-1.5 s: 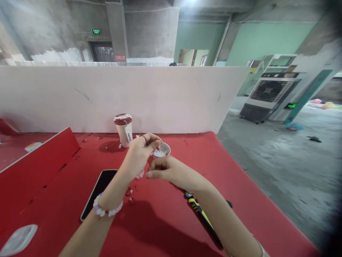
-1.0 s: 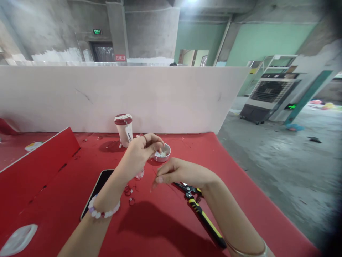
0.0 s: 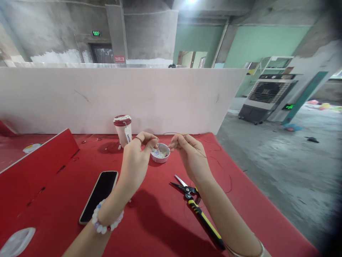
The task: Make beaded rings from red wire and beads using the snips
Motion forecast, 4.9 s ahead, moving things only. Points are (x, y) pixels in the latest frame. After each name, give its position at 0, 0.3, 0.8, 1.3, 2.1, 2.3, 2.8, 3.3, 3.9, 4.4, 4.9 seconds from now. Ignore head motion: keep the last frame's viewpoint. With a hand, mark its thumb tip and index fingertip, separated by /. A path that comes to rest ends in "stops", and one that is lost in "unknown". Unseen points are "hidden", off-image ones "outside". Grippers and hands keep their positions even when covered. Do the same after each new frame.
red wire with threaded beads: (159, 142) (162, 143) (165, 143) (154, 144) (158, 143) (166, 148) (173, 156) (172, 157) (163, 146) (149, 141) (153, 143)
left hand: (156, 138)/(158, 143) (157, 139)/(159, 145) (160, 144)/(164, 147) (151, 136)/(152, 139) (157, 138)/(158, 141) (165, 146)/(169, 150) (172, 160)/(176, 164) (172, 159)/(176, 162) (157, 145)/(161, 147) (148, 136)/(148, 139) (154, 138)/(153, 141)
right hand: (178, 135)/(174, 141) (175, 136)/(173, 144) (168, 142)/(172, 152) (157, 179)/(162, 177) (163, 148)/(157, 150) (163, 147)/(165, 150) (169, 142)/(170, 145) (168, 146)/(169, 147) (164, 151)/(159, 143) (164, 181)/(164, 187) (163, 228)/(162, 238)

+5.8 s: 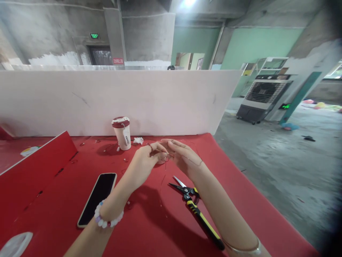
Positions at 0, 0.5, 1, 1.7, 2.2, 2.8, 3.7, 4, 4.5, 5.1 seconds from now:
red wire with threaded beads: (167, 152) (166, 150) (162, 149) (156, 151) (151, 146) (161, 147) (167, 147) (166, 148) (164, 145) (163, 147)
left hand: (167, 153)/(167, 156) (164, 150)/(165, 154) (164, 147)/(162, 151) (156, 148)/(158, 151) (152, 143)/(154, 145) (156, 144)/(158, 148) (161, 148)/(165, 151) (160, 149)/(166, 153) (158, 146)/(162, 149) (155, 147)/(161, 153)
right hand: (168, 142)/(163, 142) (177, 136)/(178, 136) (164, 142)/(162, 151) (150, 165)/(154, 175) (150, 181)/(151, 191) (165, 143)/(166, 150) (175, 149)/(167, 142) (175, 152)/(166, 149) (164, 147)/(163, 146) (164, 150)/(157, 147)

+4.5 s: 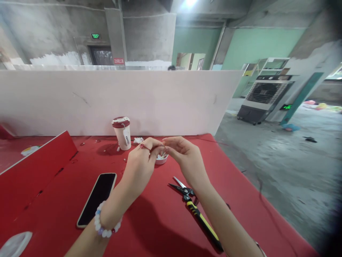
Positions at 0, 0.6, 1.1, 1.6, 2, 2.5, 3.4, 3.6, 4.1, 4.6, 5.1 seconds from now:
right hand: (163, 147)/(163, 146) (163, 151)/(156, 147) (161, 152)/(155, 150) (163, 151)/(159, 141) (167, 148)/(167, 151) (169, 145)/(169, 144) (170, 150)/(162, 148) (171, 149)/(164, 145) (174, 150)/(169, 145) (173, 151)/(166, 149) (174, 145)/(168, 146)

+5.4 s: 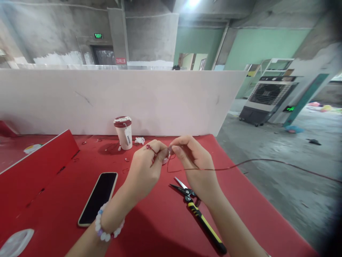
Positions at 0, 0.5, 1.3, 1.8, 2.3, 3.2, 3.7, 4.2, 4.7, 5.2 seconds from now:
red wire with threaded beads: (169, 148) (170, 149) (166, 147) (166, 148) (162, 147) (165, 204) (166, 204) (177, 222) (176, 231) (177, 235)
left hand: (164, 149)/(164, 161) (162, 150)/(165, 162) (159, 146)/(159, 157) (161, 146)/(162, 158) (158, 147)/(156, 159) (164, 205)/(172, 206) (161, 211)/(169, 217) (167, 218)/(175, 219) (169, 224)/(174, 241) (173, 228)/(177, 246)
right hand: (173, 145)/(172, 150) (174, 145)/(175, 156) (171, 150)/(168, 152) (169, 150)/(170, 152) (173, 150)/(166, 153) (175, 213)/(172, 216) (180, 213)/(174, 219) (181, 215)/(180, 236) (190, 229)/(180, 228) (191, 242)/(183, 246)

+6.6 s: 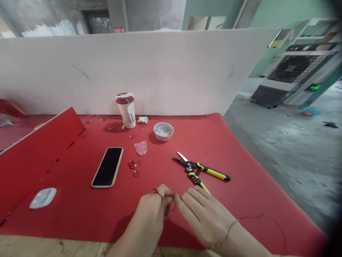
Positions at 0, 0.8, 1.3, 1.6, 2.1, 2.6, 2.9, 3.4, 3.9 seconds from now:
red wire with threaded beads: (173, 199) (167, 177) (172, 173) (173, 179) (175, 178) (176, 184) (178, 187) (175, 185) (176, 188)
left hand: (169, 196)/(170, 211) (159, 176)/(166, 181) (162, 170)/(168, 181) (162, 176)/(167, 186) (168, 175)/(177, 180) (166, 180)/(175, 184) (171, 187)/(176, 187) (169, 183)/(172, 184) (164, 185)/(174, 192)
right hand: (187, 206)/(175, 203) (171, 176)/(171, 186) (182, 173)/(175, 177) (179, 178)/(176, 181) (177, 173)/(179, 185) (176, 185)/(182, 194) (176, 184)/(180, 194) (175, 178)/(180, 194) (173, 181)/(180, 196)

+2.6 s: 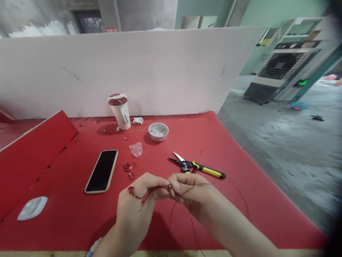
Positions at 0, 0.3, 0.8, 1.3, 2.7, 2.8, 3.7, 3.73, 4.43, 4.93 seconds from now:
red wire with threaded beads: (169, 187) (171, 191) (168, 188) (169, 192) (144, 163) (145, 164) stops
left hand: (159, 184)/(168, 187) (165, 190)/(168, 191) (162, 186)/(164, 188) (157, 189)/(167, 196) (143, 158)/(143, 162) (144, 157)/(143, 162) (148, 162)/(145, 166) (147, 162)/(145, 166) (151, 169)/(152, 170) (146, 162)/(144, 166)
right hand: (169, 189)/(175, 197) (169, 188)/(173, 197) (167, 181)/(173, 198) (165, 185)/(173, 199) (175, 178)/(167, 195) (183, 158)/(173, 179) (174, 150)/(178, 153) (174, 152)/(180, 157) (118, 152)/(121, 146) (156, 148)/(152, 150)

